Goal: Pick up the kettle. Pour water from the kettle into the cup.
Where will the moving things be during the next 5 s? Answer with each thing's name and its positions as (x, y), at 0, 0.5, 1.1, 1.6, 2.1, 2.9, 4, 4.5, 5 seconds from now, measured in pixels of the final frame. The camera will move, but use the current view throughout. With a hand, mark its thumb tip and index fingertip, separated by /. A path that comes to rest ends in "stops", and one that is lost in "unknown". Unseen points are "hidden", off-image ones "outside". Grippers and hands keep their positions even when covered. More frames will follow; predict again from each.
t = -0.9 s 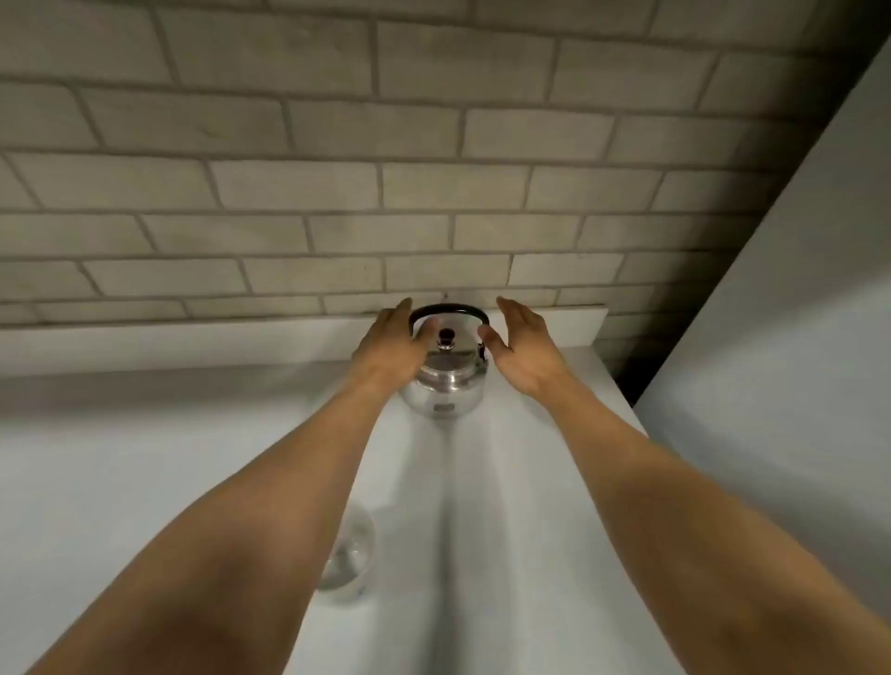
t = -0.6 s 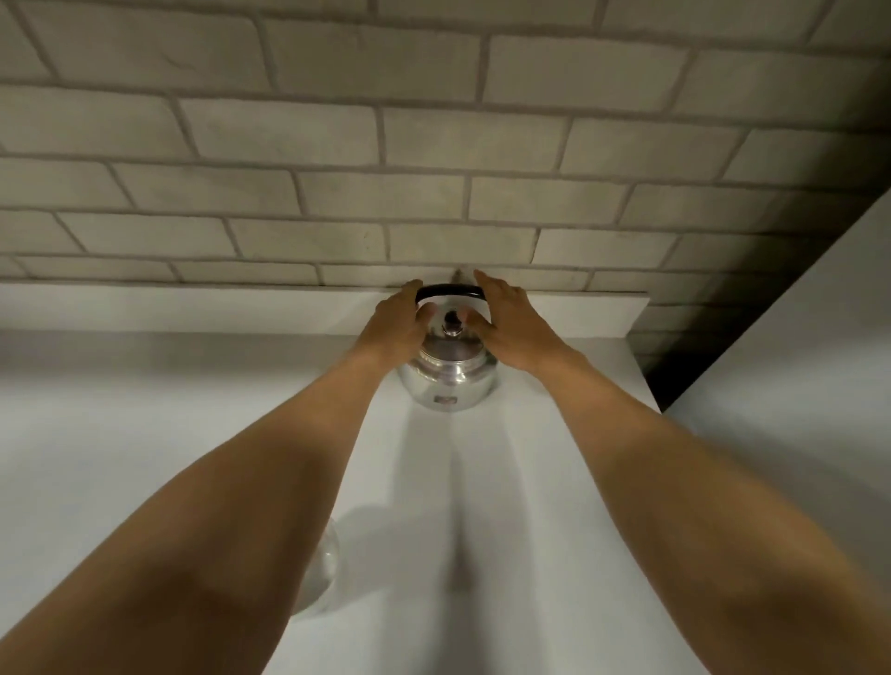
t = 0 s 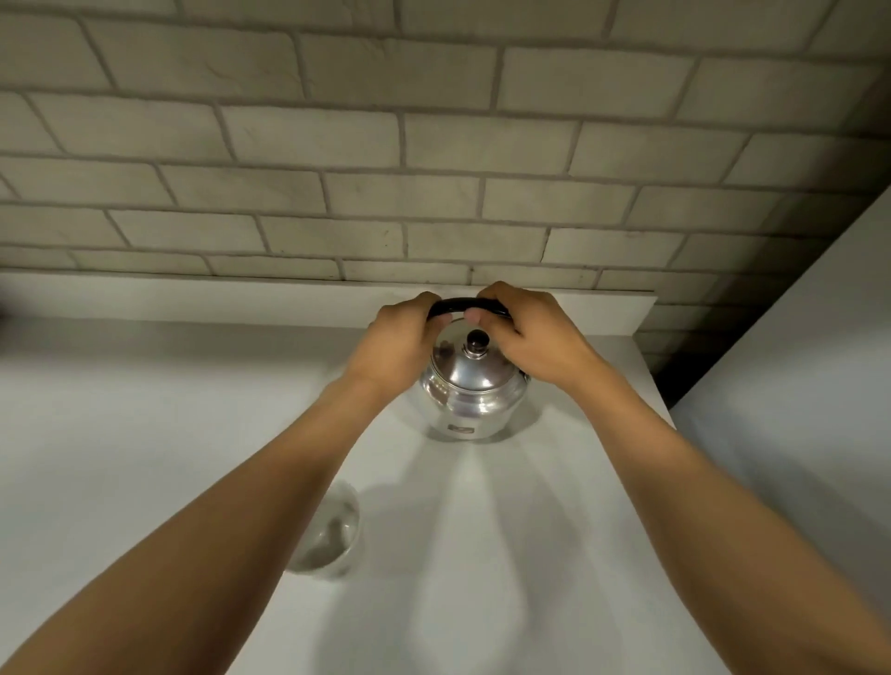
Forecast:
silver metal kettle with black handle: (472, 379) (497, 508) (497, 578) (483, 569) (496, 554) (506, 539) (507, 531) (506, 528) (496, 524)
left hand: (443, 312)/(439, 315) (494, 569)/(468, 483) (499, 616)/(447, 509) (460, 582)/(418, 491) (460, 568)/(419, 478) (465, 555)/(422, 468) (461, 557)/(421, 470) (462, 555)/(422, 469) (453, 554)/(413, 471)
right hand: (473, 309)/(477, 315) (479, 419)/(495, 417) (441, 490)/(459, 475) (348, 483)/(355, 455) (326, 482)/(338, 459) (309, 486)/(327, 457) (304, 486)/(330, 460) (303, 487)/(334, 460) (287, 491)/(321, 460)

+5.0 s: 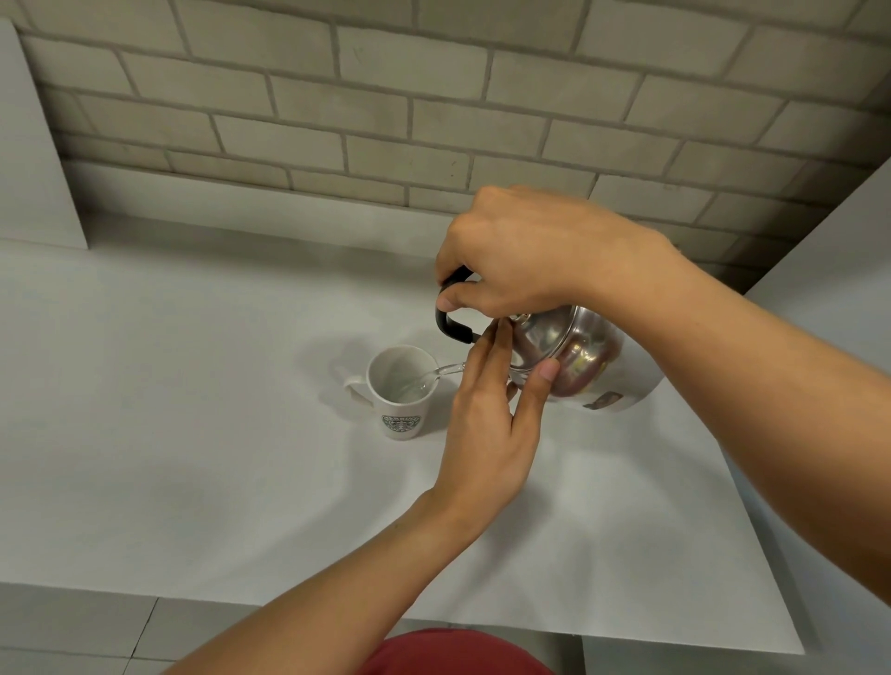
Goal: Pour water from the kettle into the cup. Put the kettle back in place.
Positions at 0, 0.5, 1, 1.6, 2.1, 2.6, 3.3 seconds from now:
silver metal kettle with black handle: (574, 342) (565, 354) (553, 375) (576, 383) (544, 312) (519, 269) (511, 267)
left hand: (543, 358)/(507, 313) (541, 368)/(506, 317) (534, 381)/(518, 351) (533, 316)/(537, 306) (512, 248)/(517, 242) (486, 224)/(499, 213) (482, 222)/(488, 218)
right hand: (432, 297)/(447, 290) (442, 293)/(445, 291) (521, 284)/(515, 275) (583, 309)/(576, 290) (603, 266)/(584, 268) (558, 224)/(552, 238) (547, 229)/(540, 229)

